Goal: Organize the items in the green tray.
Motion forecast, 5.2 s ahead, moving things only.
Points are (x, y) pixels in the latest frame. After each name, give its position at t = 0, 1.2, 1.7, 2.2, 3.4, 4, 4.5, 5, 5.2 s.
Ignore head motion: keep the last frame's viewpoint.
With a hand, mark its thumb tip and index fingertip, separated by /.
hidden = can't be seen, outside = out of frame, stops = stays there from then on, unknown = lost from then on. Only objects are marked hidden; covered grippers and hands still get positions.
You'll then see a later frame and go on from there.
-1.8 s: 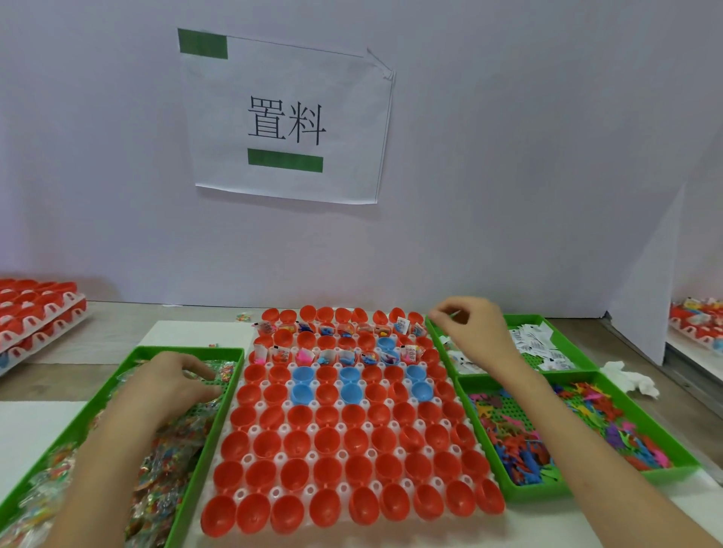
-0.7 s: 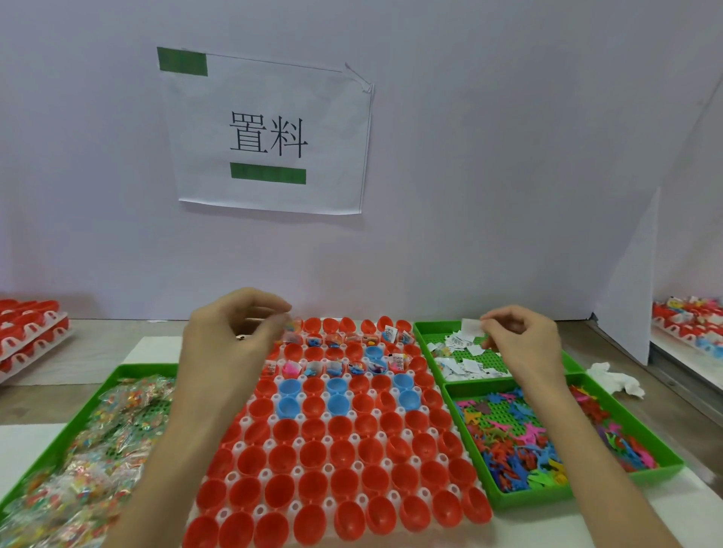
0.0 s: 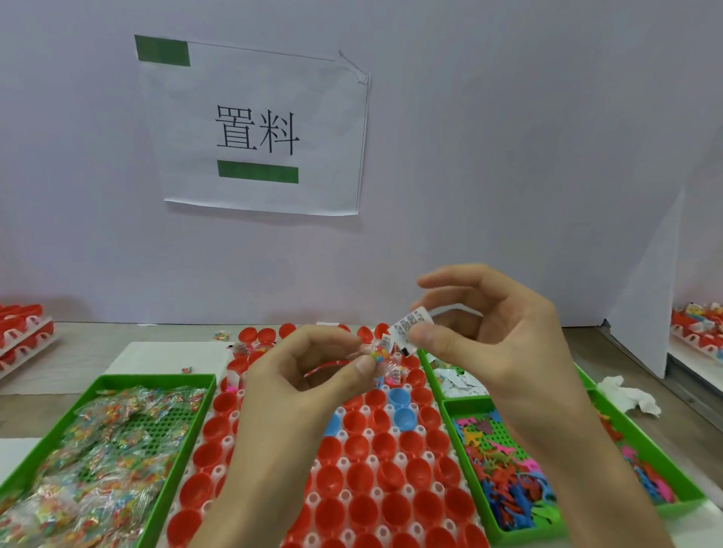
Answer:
small white printed sachet: (409, 327) (392, 367) (378, 359) (380, 364) (385, 370) (384, 373) (390, 357) (395, 348) (398, 347)
left hand: (377, 368)/(367, 349) (408, 392)/(386, 358) (384, 383)/(374, 353) (389, 381)/(379, 351) (391, 385)/(384, 362) (386, 378)/(384, 366) (407, 381)/(397, 345) (397, 367)/(389, 343) (392, 371)/(389, 342)
right hand: (413, 335)/(418, 286) (464, 414)/(462, 398) (471, 440)/(473, 439) (487, 421)/(488, 423) (484, 453)/(470, 433) (467, 386)/(470, 388) (397, 365)/(400, 348) (405, 359)/(400, 340) (405, 358)/(405, 332)

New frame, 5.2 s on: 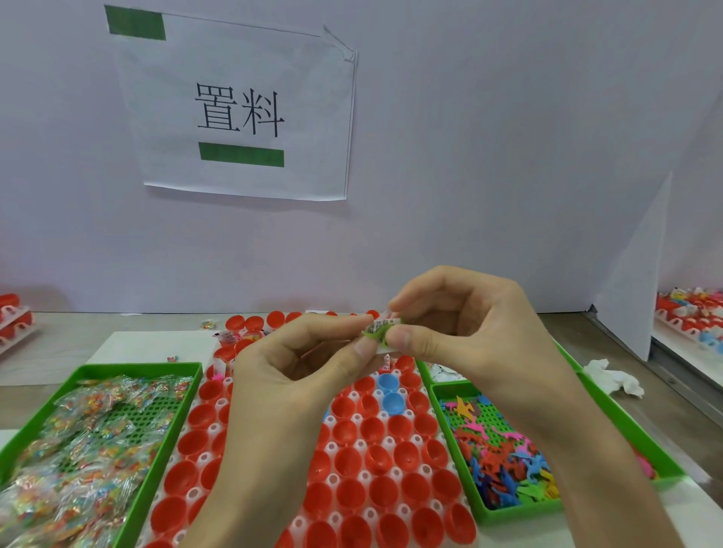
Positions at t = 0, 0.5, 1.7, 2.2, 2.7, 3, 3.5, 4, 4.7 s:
small white printed sachet: (382, 328) (372, 338) (373, 342) (367, 322) (370, 321) (415, 348) (406, 357) stops
small green plastic toy: (381, 334) (375, 341) (369, 350) (364, 327) (368, 327) hidden hidden hidden (404, 361)
right hand: (389, 339)/(389, 313) (375, 343)/(385, 313) (372, 356)/(369, 324) (367, 335)/(361, 315) (374, 323)/(377, 318) (412, 346)/(414, 349) (405, 353)/(404, 351) (398, 361)/(404, 355) (400, 336)/(395, 341)

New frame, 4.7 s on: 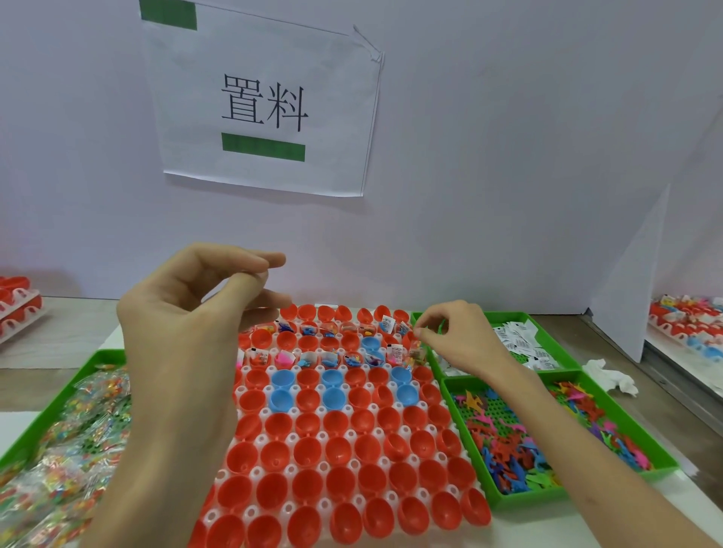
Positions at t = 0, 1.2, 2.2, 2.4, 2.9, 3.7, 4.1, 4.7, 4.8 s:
left hand: (256, 269)/(269, 266) (259, 269)/(280, 271) (256, 268)/(275, 268) (254, 268)/(271, 267) (257, 269)/(278, 271) (250, 267)/(268, 266) (242, 264)/(262, 265) (144, 417)/(149, 386) (150, 420)/(155, 391)
right hand: (413, 331)/(409, 335) (414, 351)/(406, 358) (397, 347)/(395, 356) (391, 350)/(395, 352) (413, 367)/(402, 335) (410, 348)/(404, 341) (414, 348)/(407, 343) (453, 363)/(453, 358) (450, 365)/(450, 363)

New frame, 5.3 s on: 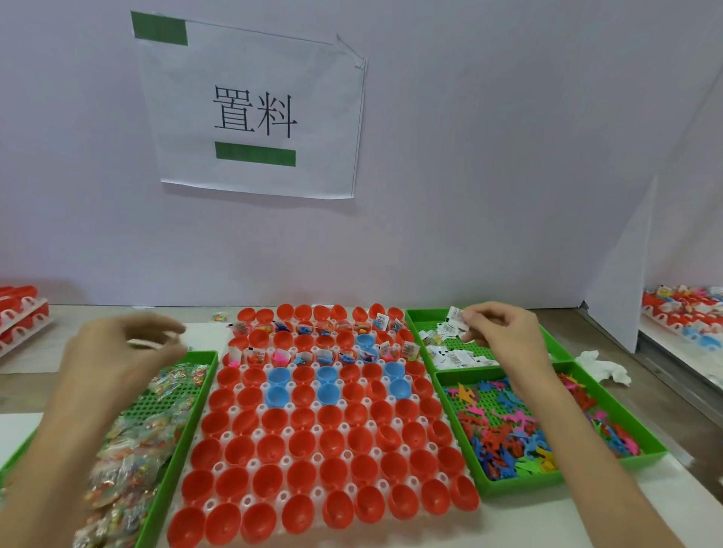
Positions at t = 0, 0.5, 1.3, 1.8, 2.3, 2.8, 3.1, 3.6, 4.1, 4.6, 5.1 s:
small white printed sachet: (458, 318) (390, 318) (396, 330) (396, 327) (393, 324) (396, 324) (402, 329) (361, 319) (285, 327) (215, 385) (217, 392)
small pink plastic toy: hidden hidden hidden hidden (449, 341) (401, 323) (404, 323) (363, 319) (285, 327) (216, 385) (217, 392)
left hand: (184, 348)/(183, 331) (395, 327)/(402, 309) (392, 344)/(395, 311) (385, 333)/(405, 309) (383, 327)/(397, 310) (406, 328)/(410, 309) (400, 323)/(415, 304) (374, 325)/(362, 287) (216, 321)/(222, 300) (173, 425)/(196, 381) (175, 416)/(195, 379)
right hand: (463, 313)/(460, 314) (396, 310)/(397, 302) (486, 381)/(486, 385) (478, 417)/(477, 411) (453, 349)/(456, 338) (405, 316)/(404, 306) (405, 319)/(408, 314) (371, 320)/(371, 311) (290, 328)/(291, 327) (216, 385)/(213, 384) (215, 400)/(211, 397)

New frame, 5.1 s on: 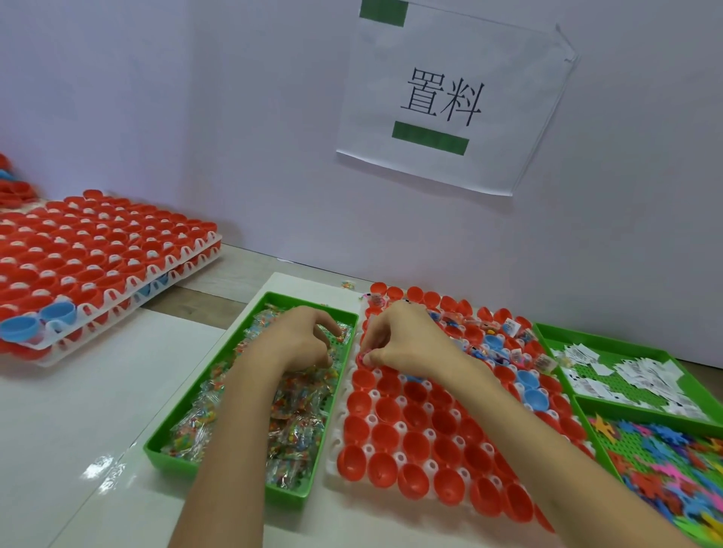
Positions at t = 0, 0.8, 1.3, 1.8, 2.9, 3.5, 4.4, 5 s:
small white printed sachet: hidden hidden hidden hidden (638, 341) (623, 327) (593, 332) (586, 338)
clear candy packet: hidden hidden hidden hidden (512, 305) hidden hidden (565, 323)
left hand: (326, 361)/(342, 334) (339, 352)/(341, 330) (331, 351)/(340, 340) (335, 357)/(335, 347) (507, 302)/(506, 297) (634, 328)/(630, 317) (601, 345)/(601, 326) (581, 344)/(603, 317)
right hand: (362, 358)/(358, 354) (370, 343)/(355, 337) (369, 342)/(357, 334) (520, 307)/(510, 306) (647, 323)/(640, 347) (606, 318)/(610, 302) (644, 466)/(641, 453) (676, 361)/(677, 356)

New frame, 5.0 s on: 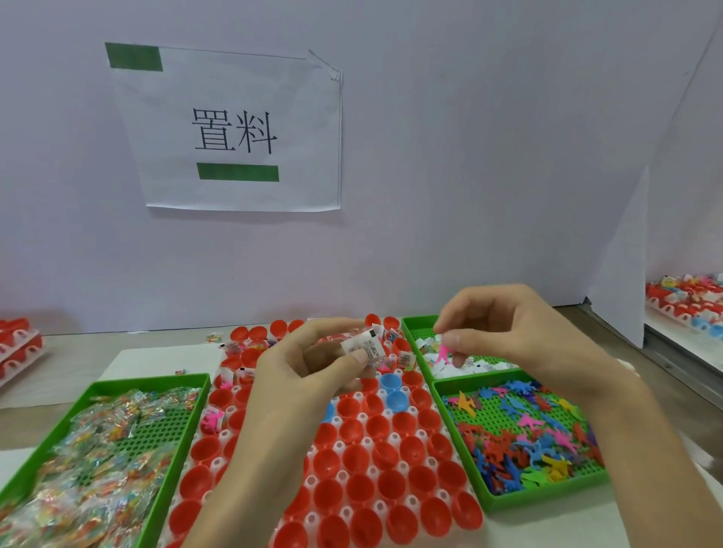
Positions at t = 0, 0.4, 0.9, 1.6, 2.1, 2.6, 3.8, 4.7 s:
small white printed sachet: (364, 347) (359, 338) (362, 330) (352, 330) (324, 336) (245, 393) (233, 415) (240, 416)
small pink plastic toy: (443, 350) (365, 336) (364, 332) (351, 334) (318, 339) (244, 395) hidden (240, 417)
left hand: (366, 352)/(369, 323) (374, 341)/(369, 322) (375, 348)/(370, 310) (348, 351)/(352, 334) (312, 332)/(312, 330) (188, 305)/(195, 298) (123, 473)/(134, 468) (121, 476)/(133, 473)
right hand: (439, 344)/(438, 339) (370, 325)/(371, 317) (367, 317)/(373, 314) (357, 326)/(362, 330) (324, 346)/(333, 330) (243, 384)/(245, 387) (242, 409)/(235, 419) (237, 395)/(230, 395)

